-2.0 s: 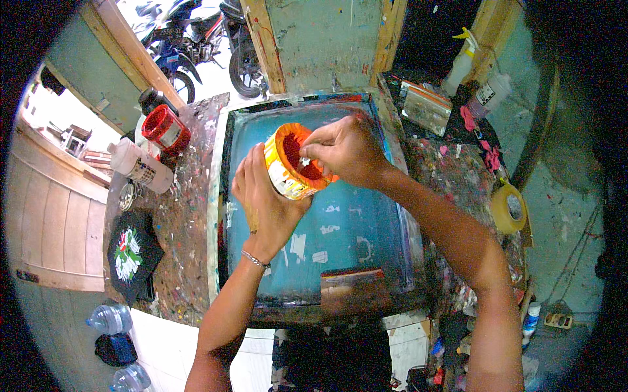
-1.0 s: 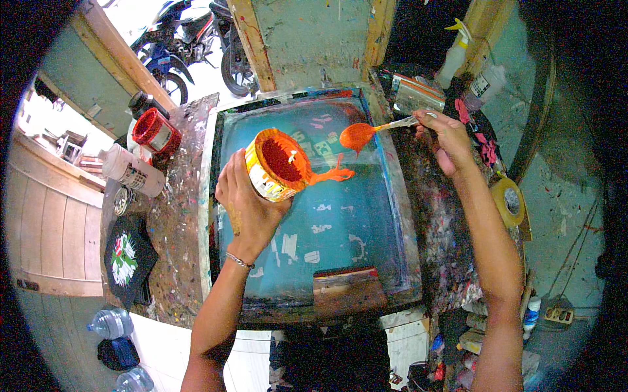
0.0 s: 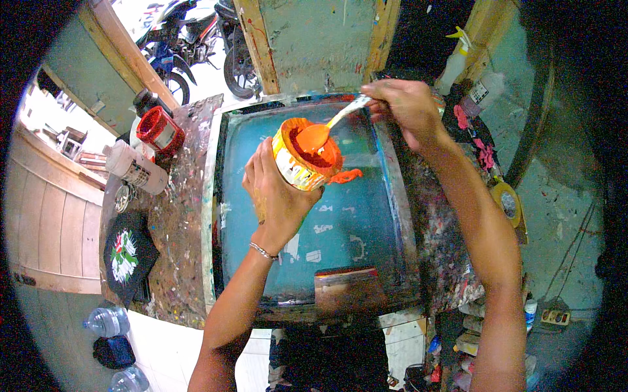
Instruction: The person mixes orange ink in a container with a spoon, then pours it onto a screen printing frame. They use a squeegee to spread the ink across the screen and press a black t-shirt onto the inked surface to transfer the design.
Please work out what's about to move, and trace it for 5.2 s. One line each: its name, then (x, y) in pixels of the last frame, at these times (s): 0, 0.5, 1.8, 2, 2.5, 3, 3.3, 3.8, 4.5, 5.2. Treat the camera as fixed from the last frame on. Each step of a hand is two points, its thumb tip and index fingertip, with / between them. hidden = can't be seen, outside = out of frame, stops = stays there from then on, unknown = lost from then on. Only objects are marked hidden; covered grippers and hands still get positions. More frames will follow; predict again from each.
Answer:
orange ink container: (305, 155) (290, 170) (168, 158) stops
ink-covered spoon: (330, 124) (287, 149) hidden hidden (154, 161) stops
wooden squeegee: (349, 290) (349, 290) (346, 280) (343, 260) (336, 165) (352, 156) (329, 157) (322, 158) stops
left hand: (315, 182)/(270, 138) (319, 190)/(279, 139) (195, 160)/(158, 157) (192, 163)/(158, 161) (303, 320)/(298, 296) stops
right hand: (361, 88)/(360, 93) (275, 140)/(275, 130) (367, 289)/(354, 271) (361, 261)/(349, 242) (360, 169)/(347, 152) (371, 160)/(362, 149) (346, 155)/(338, 145) (336, 157)/(332, 151) stops

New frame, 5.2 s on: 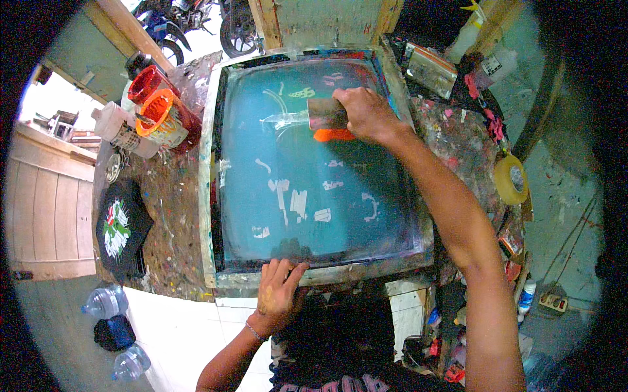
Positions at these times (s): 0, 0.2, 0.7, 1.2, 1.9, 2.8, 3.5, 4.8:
wooden squeegee: (330, 114) (328, 114) (325, 112) (322, 112) (328, 115) (348, 242) (357, 248) hidden
left hand: (305, 287)/(306, 263) (306, 287)/(306, 263) (307, 288)/(305, 263) (305, 289)/(305, 264) (304, 288)/(305, 264) (303, 280)/(304, 259) (307, 286)/(295, 259) (293, 198)/(290, 217)
right hand: (345, 111)/(341, 104) (345, 113)/(339, 103) (348, 111)/(335, 97) (343, 115)/(333, 102) (346, 116)/(338, 101) (358, 245)/(358, 239) (344, 277)/(371, 250) unknown

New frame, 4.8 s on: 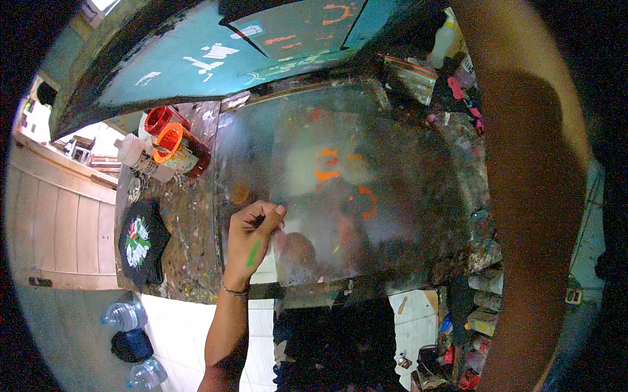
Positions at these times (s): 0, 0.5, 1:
left hand: (280, 209)/(279, 225) (210, 237)/(201, 233) (169, 255)/(168, 242)

